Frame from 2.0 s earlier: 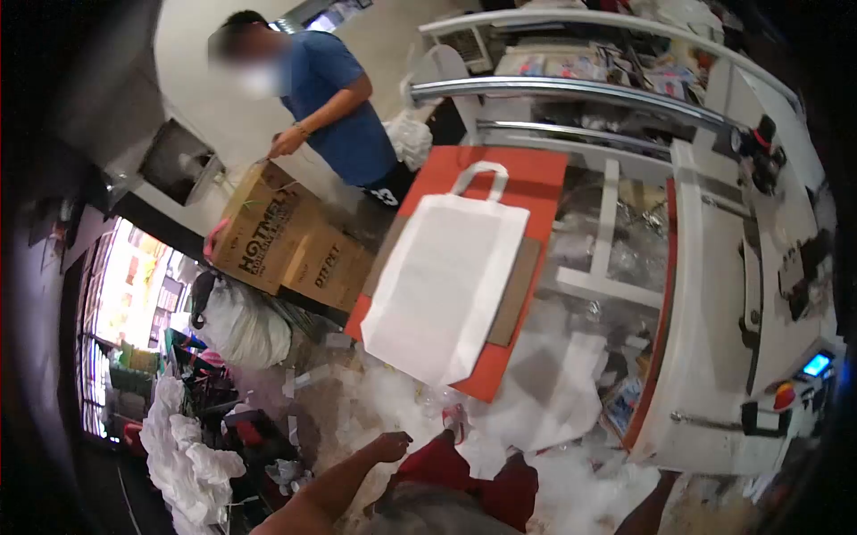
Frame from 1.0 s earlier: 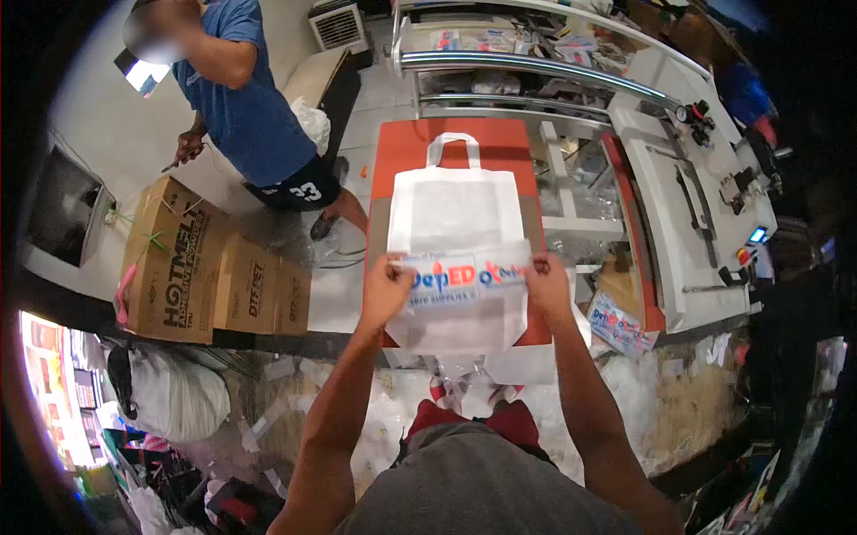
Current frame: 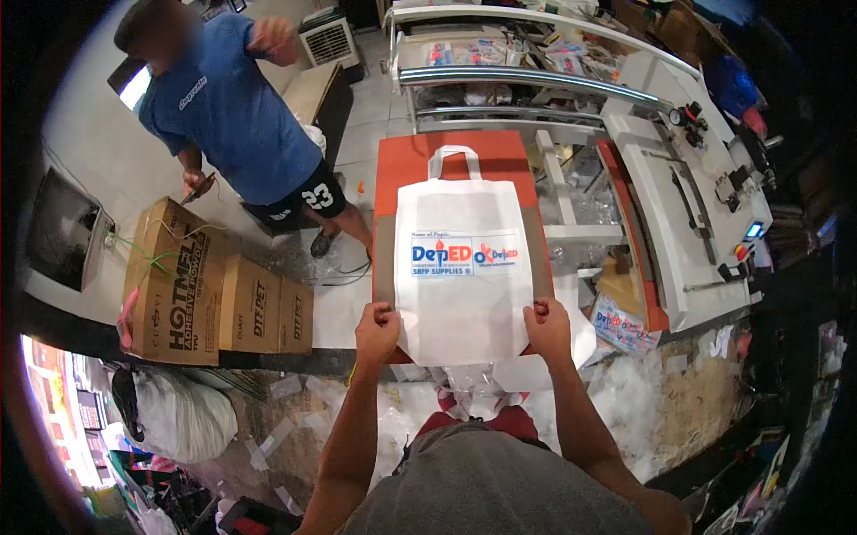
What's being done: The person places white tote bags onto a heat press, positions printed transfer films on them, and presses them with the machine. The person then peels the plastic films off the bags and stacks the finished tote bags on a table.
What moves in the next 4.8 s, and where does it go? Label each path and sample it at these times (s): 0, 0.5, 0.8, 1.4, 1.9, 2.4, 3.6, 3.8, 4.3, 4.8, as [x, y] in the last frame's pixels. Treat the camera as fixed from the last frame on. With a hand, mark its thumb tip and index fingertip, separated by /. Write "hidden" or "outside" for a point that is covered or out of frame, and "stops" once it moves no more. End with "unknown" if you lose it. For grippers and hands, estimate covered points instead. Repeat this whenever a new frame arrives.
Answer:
heat press head: [696, 211] [696, 211] [696, 211] [696, 211] [696, 211] [696, 211] [603, 223] [554, 228] [458, 242] [432, 213]
printed transfer film: [465, 253] [463, 255] [461, 255] [464, 257] [462, 259] [492, 284] [492, 284] [492, 284] hidden hidden
left hand: [395, 311]/[385, 304] [411, 281]/[403, 261] [415, 285]/[408, 261] [414, 285]/[408, 261] [411, 285]/[408, 262] [550, 515]/[564, 498] [429, 429]/[427, 431] [453, 448]/[452, 449] [506, 506]/[506, 505] [541, 517]/[541, 518]
right hand: [526, 308]/[538, 299] [507, 279]/[517, 259] [506, 284]/[515, 261] [508, 284]/[515, 261] [510, 283]/[516, 260] [724, 283]/[738, 276] [641, 300]/[646, 292] [607, 306]/[605, 293] [522, 332]/[509, 306] [633, 411]/[629, 406]

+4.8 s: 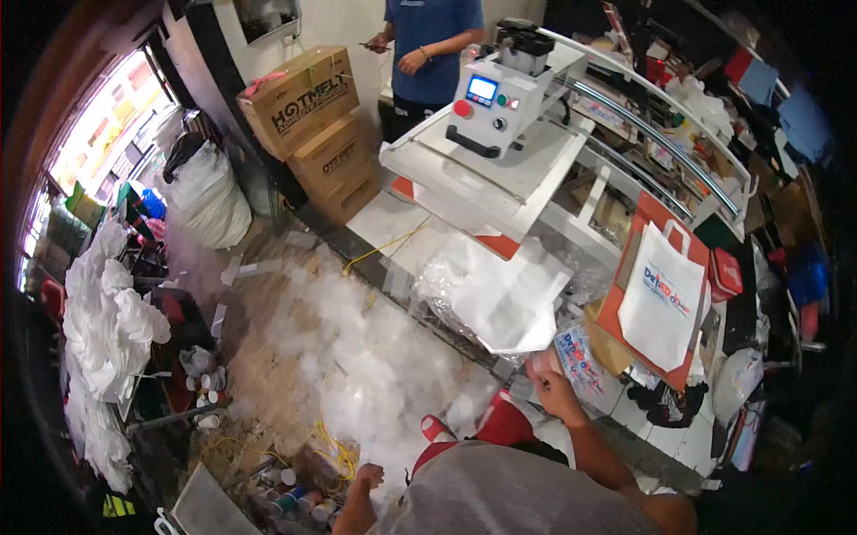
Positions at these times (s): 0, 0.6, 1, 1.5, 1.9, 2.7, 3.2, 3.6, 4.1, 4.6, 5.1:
printed transfer film: [668, 292] [668, 292] [666, 291] [586, 234] hidden hidden hidden hidden hidden hidden hidden
white tote bag: [506, 297] [506, 297] [506, 297] [506, 297] [506, 297] [512, 290] [511, 333] [619, 324] [704, 250] [667, 299] [670, 300]
left hand: [381, 460]/[381, 461] [591, 335]/[590, 334] [694, 320]/[697, 310] [598, 211]/[587, 212] [515, 376]/[507, 381] [423, 432]/[417, 437] [445, 324]/[459, 330] [583, 245]/[592, 220] [675, 224]/[680, 205] [638, 283]/[638, 267] [632, 301]/[627, 292]
right hand: [536, 377]/[535, 371] [701, 341]/[706, 337] [692, 330]/[703, 321] [693, 329]/[703, 321] [698, 330]/[706, 322] [525, 313]/[539, 320] [554, 347]/[552, 343] [662, 328]/[663, 312] [726, 288]/[727, 279] [691, 330]/[694, 322] [688, 351]/[694, 352]

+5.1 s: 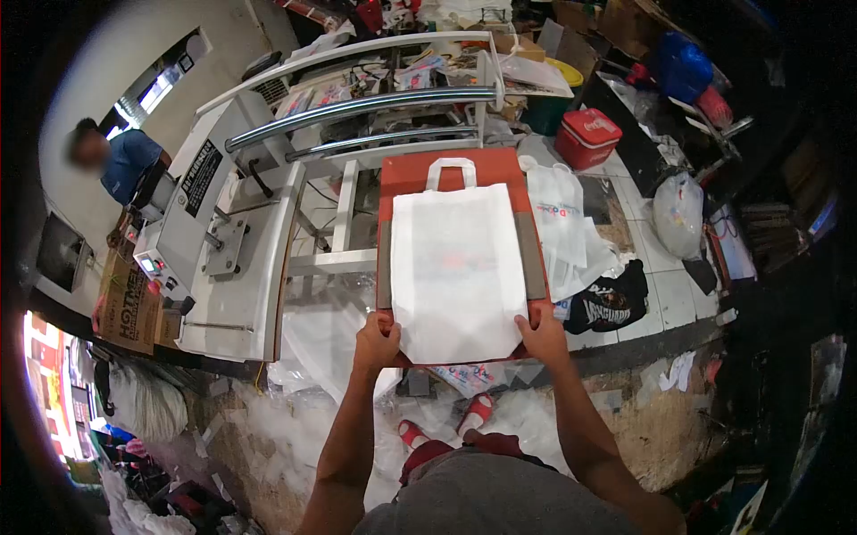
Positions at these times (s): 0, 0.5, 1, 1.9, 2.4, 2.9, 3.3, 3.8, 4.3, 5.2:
printed transfer film: hidden hidden hidden [477, 381] [446, 397] [455, 259] [454, 248] [456, 252] [457, 255] [384, 297]
left hand: [397, 322]/[387, 315] [400, 318]/[393, 315] [398, 316]/[391, 315] [345, 469]/[344, 471] [427, 409]/[429, 396] [407, 260]/[401, 254] [402, 283]/[398, 269] [415, 290]/[412, 263] [414, 291]/[413, 266] [341, 461]/[343, 461]
right hand: [522, 317]/[538, 307] [525, 312]/[533, 307] [525, 312]/[532, 308] [509, 359]/[512, 360] [507, 371]/[510, 365] [501, 237]/[506, 236] [510, 239]/[524, 226] [482, 294]/[494, 266] [484, 295]/[493, 268] [339, 309]/[328, 310]

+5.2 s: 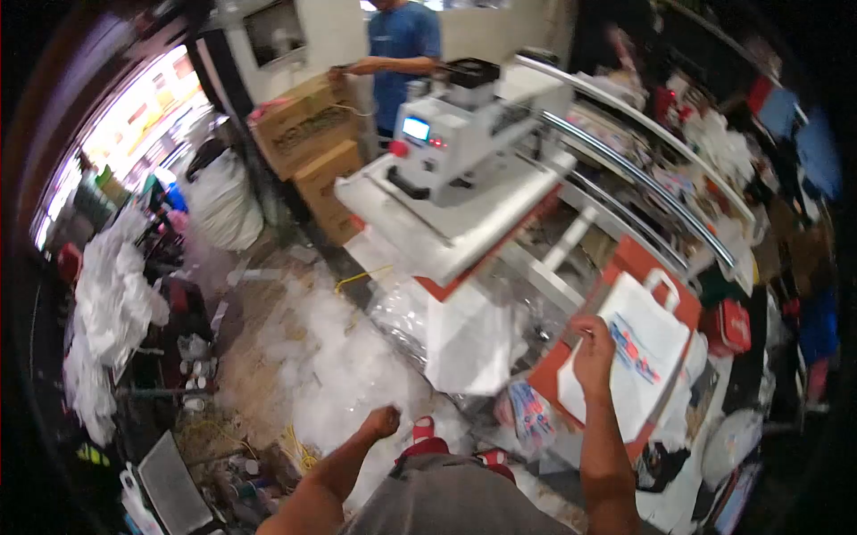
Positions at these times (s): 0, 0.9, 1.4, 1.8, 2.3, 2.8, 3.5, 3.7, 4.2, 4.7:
heat press head: [453, 167] [464, 182] [534, 238] [593, 284] [625, 319] [659, 338] [650, 336] stops
printed transfer film: hidden hidden [441, 205] [441, 205] [441, 205] [441, 205] [441, 205] [441, 205] [443, 209] [397, 177]
left hand: [396, 415]/[395, 416] [323, 463]/[326, 466] [351, 468]/[351, 469] [380, 495]/[377, 494] [350, 499]/[349, 503] [294, 406]/[295, 407] [328, 323]/[326, 323] [374, 231]/[376, 231] [462, 226]/[466, 215] [365, 150]/[361, 157]
right hand: [585, 326]/[579, 321] [409, 193]/[412, 182] [492, 255]/[502, 252] [572, 318]/[573, 306] [606, 352]/[620, 352] [634, 368]/[644, 373] [611, 371]/[621, 362] [494, 304]/[505, 297] [463, 244]/[496, 246] [464, 244]/[495, 245]

